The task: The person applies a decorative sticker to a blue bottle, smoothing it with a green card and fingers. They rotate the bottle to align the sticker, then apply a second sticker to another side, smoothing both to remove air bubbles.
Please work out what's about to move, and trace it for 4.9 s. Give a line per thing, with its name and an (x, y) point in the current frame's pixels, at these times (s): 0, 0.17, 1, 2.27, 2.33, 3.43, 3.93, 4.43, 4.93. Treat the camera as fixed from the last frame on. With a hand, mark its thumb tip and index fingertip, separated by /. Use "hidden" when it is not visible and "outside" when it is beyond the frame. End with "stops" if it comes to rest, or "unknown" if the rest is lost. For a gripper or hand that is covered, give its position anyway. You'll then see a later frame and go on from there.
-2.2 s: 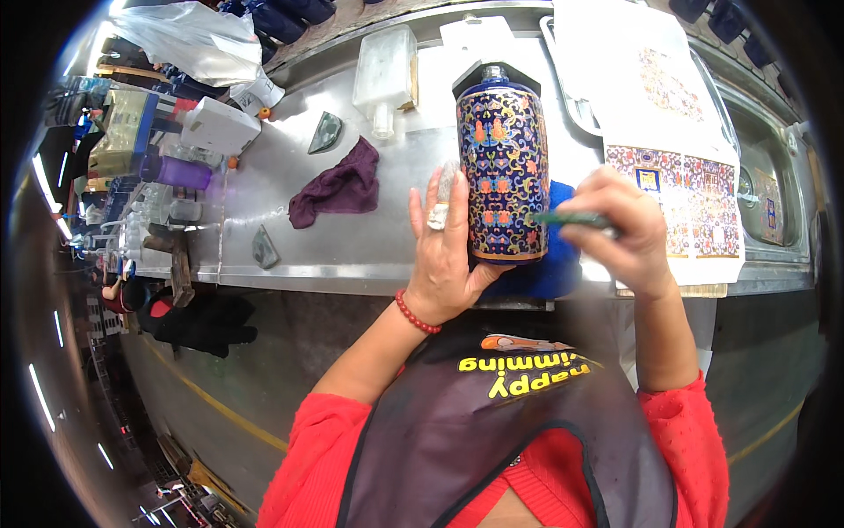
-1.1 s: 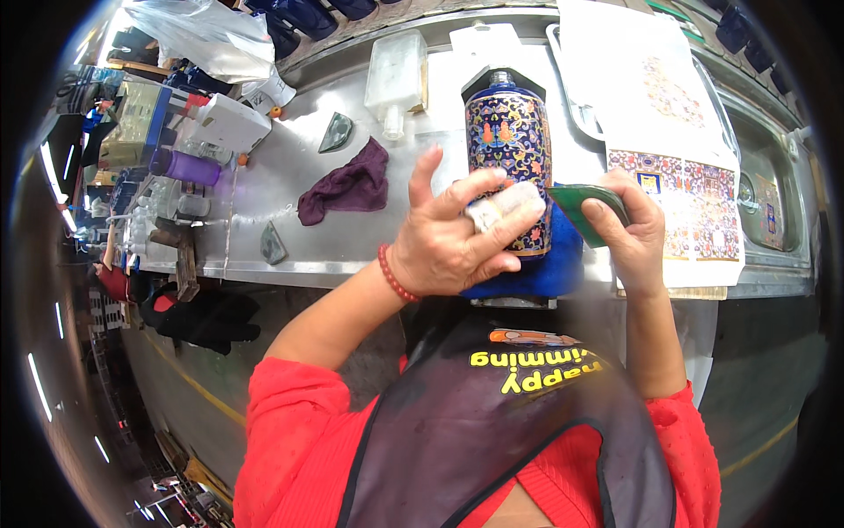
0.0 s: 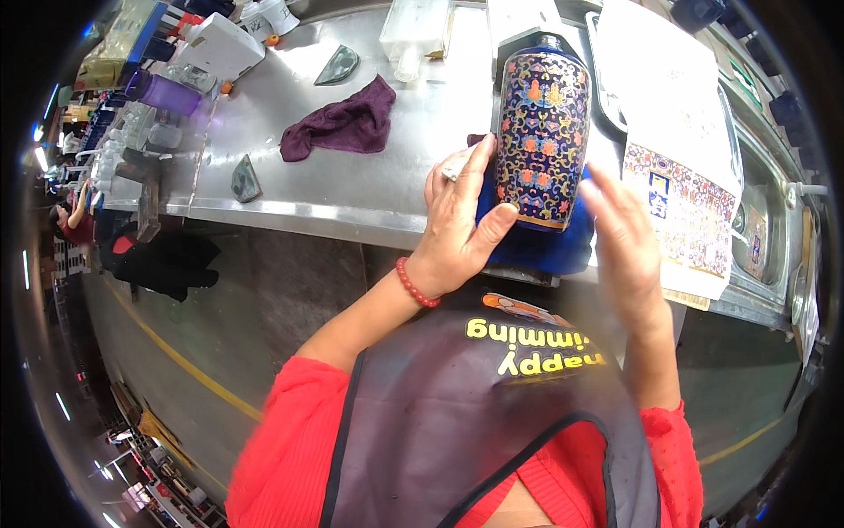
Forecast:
green squeegee card: hidden hidden hidden hidden hidden (604, 125) (607, 132) (620, 108) (573, 135)
left hand: (518, 218)/(483, 140) (526, 215)/(490, 136) (533, 210)/(493, 133) (531, 269)/(526, 198) (531, 267)/(525, 199) (544, 205)/(509, 77) (575, 182)/(534, 56) (587, 228)/(565, 99) (536, 231)/(522, 146)
right hand: (598, 225)/(582, 187) (581, 248)/(553, 215) (575, 249)/(539, 217) (577, 247)/(550, 217) (577, 246)/(550, 215) (593, 111)/(595, 96) (601, 116)/(605, 115) (605, 105)/(614, 96) (559, 107)/(563, 92)

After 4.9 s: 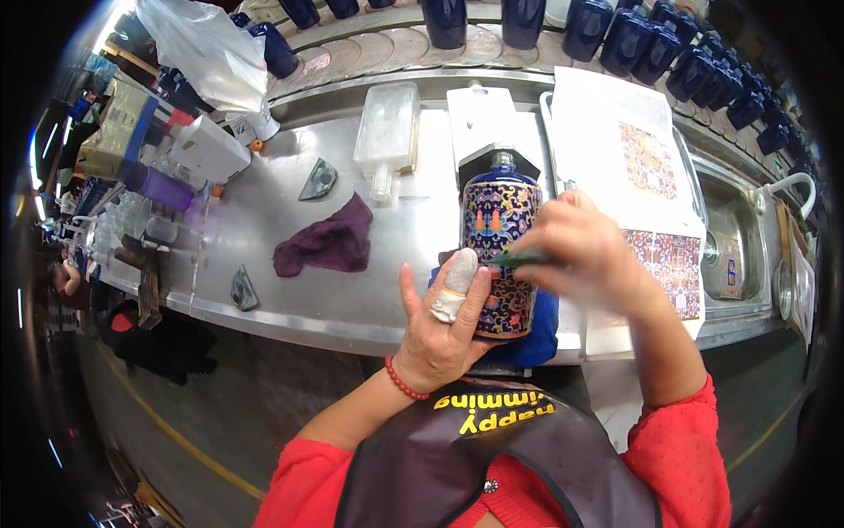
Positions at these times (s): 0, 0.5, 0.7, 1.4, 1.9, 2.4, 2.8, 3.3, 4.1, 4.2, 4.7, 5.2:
green squeegee card: (522, 260) (538, 190) (540, 193) (575, 226) (576, 223) hidden hidden hidden (562, 200) (545, 200) (564, 212) hidden
left hand: (506, 330)/(484, 266) (498, 332)/(467, 267) (501, 337)/(486, 272) (488, 342)/(467, 227) (517, 316)/(524, 221) (499, 342)/(479, 260) (486, 335)/(471, 224) (505, 261)/(524, 192) (495, 276)/(483, 190) (509, 340)/(506, 256) (491, 347)/(459, 254) (518, 293)/(502, 199)
right hand: (510, 235)/(512, 223) (550, 166)/(546, 169) (546, 162)/(543, 165) (581, 203)/(577, 206) (581, 200)/(576, 200) (560, 234)/(532, 186) (560, 228)/(533, 185) (577, 240)/(569, 198) (558, 172)/(553, 165) (558, 180)/(553, 171) (567, 193)/(561, 182) (554, 237)/(533, 192)

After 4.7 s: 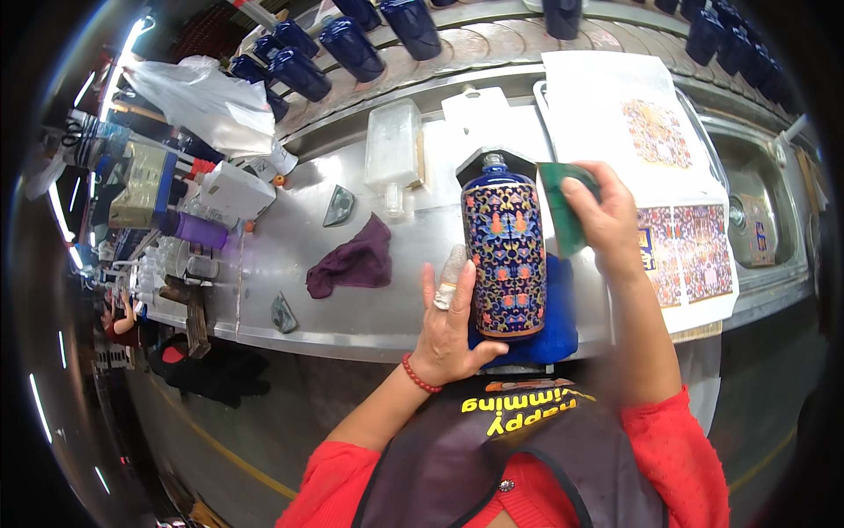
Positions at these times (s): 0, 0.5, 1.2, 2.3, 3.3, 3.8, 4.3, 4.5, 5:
green squeegee card: (566, 202) hidden hidden hidden hidden hidden hidden (557, 301) (575, 296)
left hand: (509, 346)/(466, 259) (523, 291)/(496, 200) (526, 281)/(496, 191) (538, 289)/(486, 188) (549, 345)/(491, 234) (543, 352)/(486, 252) (544, 355)/(497, 270) (539, 361)/(498, 284) (537, 368)/(518, 308)
right hand: (564, 182)/(559, 172) (561, 229)/(528, 188) (555, 237)/(521, 189) (550, 241)/(524, 193) (545, 296)/(529, 243) (560, 296)/(534, 246) (556, 306)/(532, 262) (550, 322)/(526, 287) (568, 304)/(561, 276)

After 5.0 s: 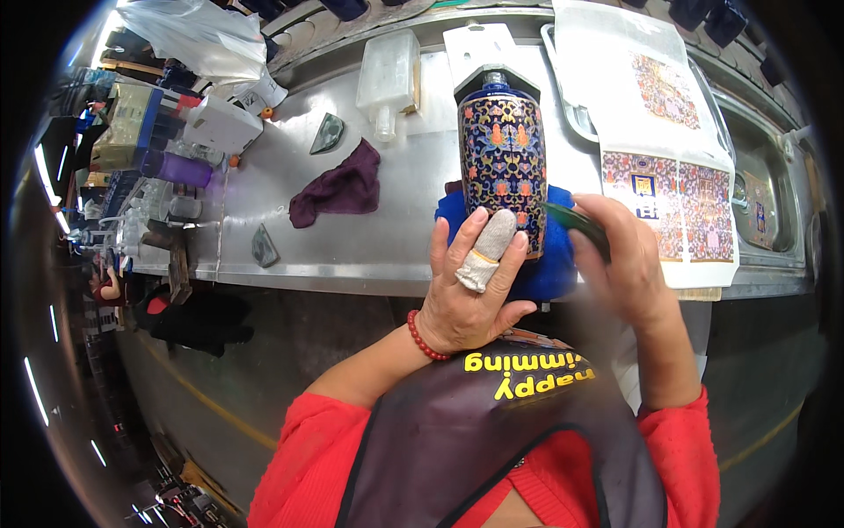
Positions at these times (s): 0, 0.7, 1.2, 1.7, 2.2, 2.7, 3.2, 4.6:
green squeegee card: (579, 226) (562, 236) (544, 198) (547, 187) (552, 165) stops
left hand: (532, 306)/(516, 236) (501, 279)/(482, 172) (517, 290)/(475, 180) (532, 287)/(488, 178) (542, 257)/(492, 137) (539, 237)/(492, 127) (551, 261)/(524, 143) (536, 262)/(503, 153)
right hand: (570, 235)/(565, 200) (560, 229)/(567, 209) (555, 172)/(556, 174) (556, 163)/(555, 164) (555, 140)/(555, 141) stops

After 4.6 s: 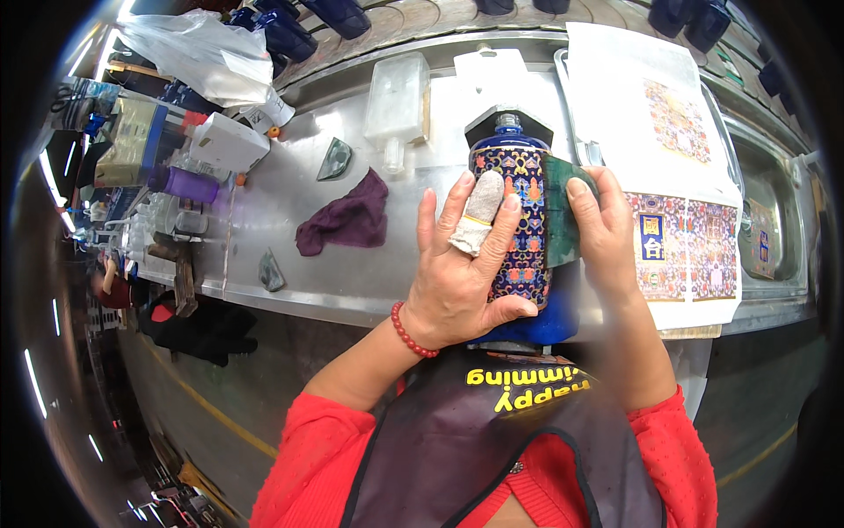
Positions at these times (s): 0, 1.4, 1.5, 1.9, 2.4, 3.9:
left hand: (540, 314)/(513, 201) (524, 247)/(507, 152) (525, 251)/(508, 155) (524, 246)/(505, 151) (535, 231)/(522, 149) (545, 253)/(524, 145)
right hand: (569, 181)/(565, 183) (563, 206)/(533, 154) (563, 209)/(531, 157) (568, 211)/(542, 160) (569, 207)/(549, 155) (574, 205)/(540, 157)

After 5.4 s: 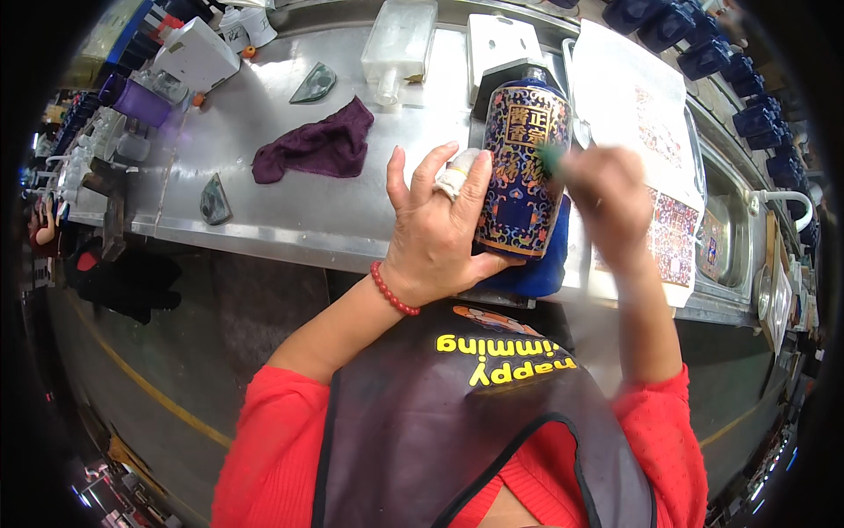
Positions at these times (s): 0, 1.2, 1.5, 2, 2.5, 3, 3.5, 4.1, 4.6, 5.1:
green squeegee card: (551, 164) (523, 277) (523, 279) (571, 258) (562, 276) (568, 265) (567, 260) (566, 260) (567, 262) (545, 282)
left hand: (515, 260)/(480, 157) (502, 256)/(473, 157) (513, 246)/(468, 152) (502, 246)/(461, 151) (514, 245)/(467, 152) (507, 243)/(462, 148) (500, 245)/(458, 150) (511, 248)/(465, 150) (493, 244)/(461, 151) (492, 259)/(471, 154)
right hand: (566, 181)/(572, 170) (539, 288)/(539, 271) (533, 283)/(539, 267) (556, 257)/(569, 247) (542, 281)/(557, 266) (558, 268)/(565, 256) (555, 260)/(566, 253) (557, 262)/(563, 250) (549, 263)/(561, 250) (532, 290)/(551, 274)

